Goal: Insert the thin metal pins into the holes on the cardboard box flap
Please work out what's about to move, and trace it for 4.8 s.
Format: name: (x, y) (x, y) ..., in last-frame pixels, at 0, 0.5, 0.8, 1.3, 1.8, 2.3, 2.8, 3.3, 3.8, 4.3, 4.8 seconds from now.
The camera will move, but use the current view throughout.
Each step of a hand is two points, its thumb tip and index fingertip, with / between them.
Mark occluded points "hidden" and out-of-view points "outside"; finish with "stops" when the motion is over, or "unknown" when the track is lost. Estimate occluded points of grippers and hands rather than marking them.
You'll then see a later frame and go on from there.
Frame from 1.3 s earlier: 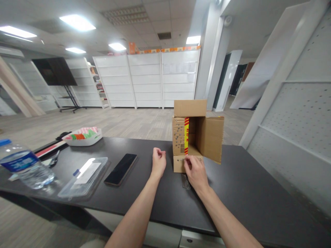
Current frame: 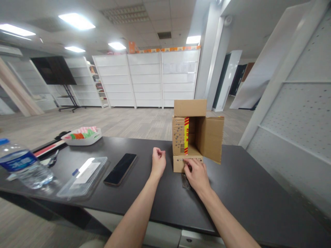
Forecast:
thin metal pin: hidden hidden hidden hidden hidden hidden (177, 182) (180, 174) (188, 161) (189, 158) (188, 158)
right hand: (188, 165)/(183, 161) (188, 167)/(183, 161) (187, 168)/(183, 161) (187, 175)/(180, 163) (185, 177)/(179, 165) (184, 178)/(178, 174) (182, 181)/(178, 184) (182, 173)/(180, 176) (189, 162)/(190, 163) (190, 160)/(192, 160) (190, 159)/(192, 158)

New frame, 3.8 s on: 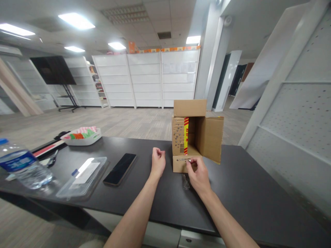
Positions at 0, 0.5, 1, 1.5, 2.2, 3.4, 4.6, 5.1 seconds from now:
thin metal pin: hidden hidden hidden hidden hidden hidden (177, 183) (183, 170)
right hand: (189, 162)/(190, 163) (190, 160)/(192, 160) (190, 159)/(191, 158) (189, 160)/(187, 159) (187, 161)/(185, 161) (186, 177)/(181, 174) (184, 180)/(179, 182) (185, 170)/(183, 171)

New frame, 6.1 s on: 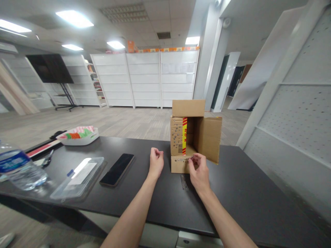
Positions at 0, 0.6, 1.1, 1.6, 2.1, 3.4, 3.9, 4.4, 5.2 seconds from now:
thin metal pin: (190, 158) (187, 158) (187, 158) (183, 159) (183, 157) (184, 160) (185, 163) hidden hidden
right hand: (190, 160)/(193, 156) (190, 159)/(190, 158) (190, 160)/(188, 158) (187, 162)/(182, 160) (186, 161)/(183, 158) (188, 163)/(184, 162) (188, 165)/(185, 165) (185, 178)/(179, 174) (182, 180)/(177, 183)

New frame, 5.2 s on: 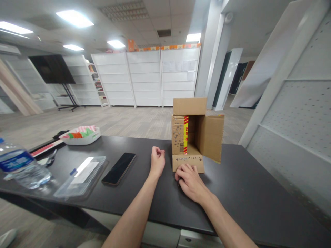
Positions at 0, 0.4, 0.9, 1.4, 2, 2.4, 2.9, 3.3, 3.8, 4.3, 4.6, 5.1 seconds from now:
thin metal pin: hidden (176, 180) (187, 163) (192, 158) (191, 157) (191, 157) (189, 157) (187, 156) stops
right hand: (184, 179)/(178, 182) (183, 178)/(178, 180) (187, 164)/(187, 165) (193, 160)/(194, 158) (194, 158)/(194, 157) (194, 158)/(193, 157) (192, 159)/(190, 157) (190, 160)/(187, 156) stops

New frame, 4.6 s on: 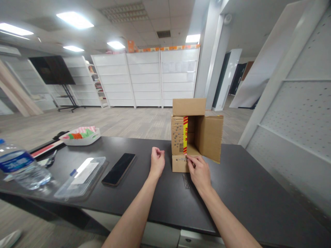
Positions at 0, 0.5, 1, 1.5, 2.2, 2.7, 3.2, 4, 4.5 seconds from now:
right hand: (189, 160)/(186, 157) (190, 160)/(186, 157) (190, 161)/(187, 160) (190, 161)/(187, 160) (191, 162)/(190, 163) (187, 176)/(182, 172) (186, 178)/(181, 174) (186, 177)/(180, 175) (186, 180)/(179, 180)

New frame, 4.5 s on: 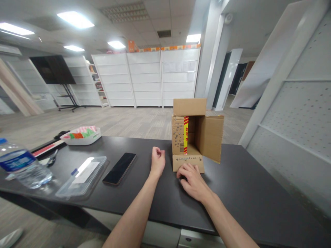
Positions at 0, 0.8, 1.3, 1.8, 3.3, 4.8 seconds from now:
thin metal pin: hidden (178, 179) (187, 162) (195, 158) (189, 156) (187, 156)
right hand: (186, 180)/(179, 180) (183, 178)/(179, 179) (189, 164)/(188, 165) (195, 159)/(195, 158) (193, 158)/(189, 155) (190, 159)/(187, 156)

